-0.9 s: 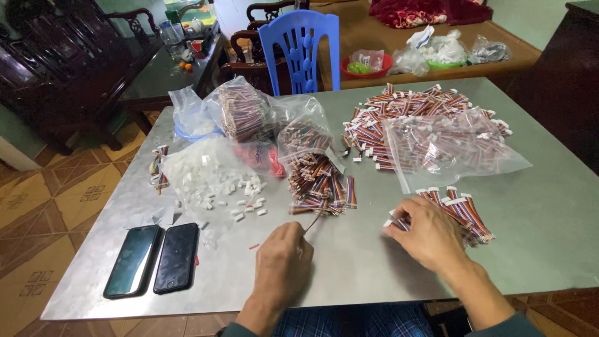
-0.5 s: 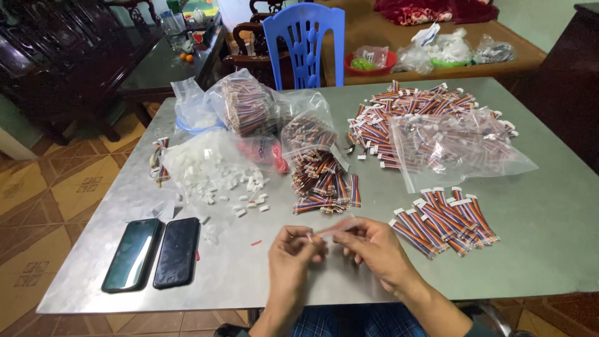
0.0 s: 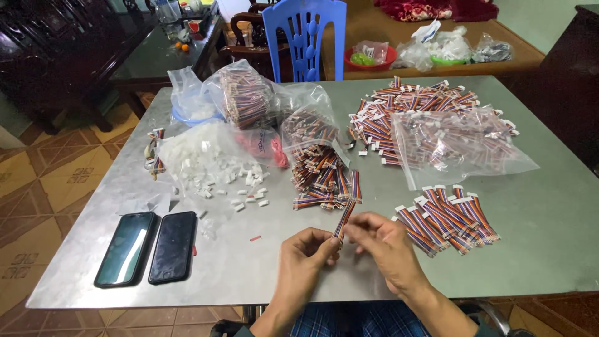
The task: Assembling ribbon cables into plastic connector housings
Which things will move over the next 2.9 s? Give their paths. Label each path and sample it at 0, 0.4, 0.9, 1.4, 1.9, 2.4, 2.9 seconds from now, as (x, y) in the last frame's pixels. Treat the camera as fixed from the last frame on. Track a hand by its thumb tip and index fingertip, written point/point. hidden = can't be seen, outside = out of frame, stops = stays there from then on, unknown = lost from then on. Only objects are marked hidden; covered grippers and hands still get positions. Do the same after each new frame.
multicolored ribbon cable: (343, 221) (352, 225) (354, 239) (346, 273) (354, 267) (349, 245) (348, 244)
left hand: (338, 239)/(338, 244) (344, 246)/(345, 252) (352, 258)/(350, 265) (340, 243)/(334, 250) (340, 237)/(337, 245) (293, 216)/(291, 204) (289, 217)/(289, 212)
right hand: (347, 229)/(344, 225) (341, 243)/(346, 248) (350, 232)/(354, 238) (334, 254)/(349, 266) (337, 251)/(347, 261) (338, 240)/(338, 243) (336, 241)/(340, 249)

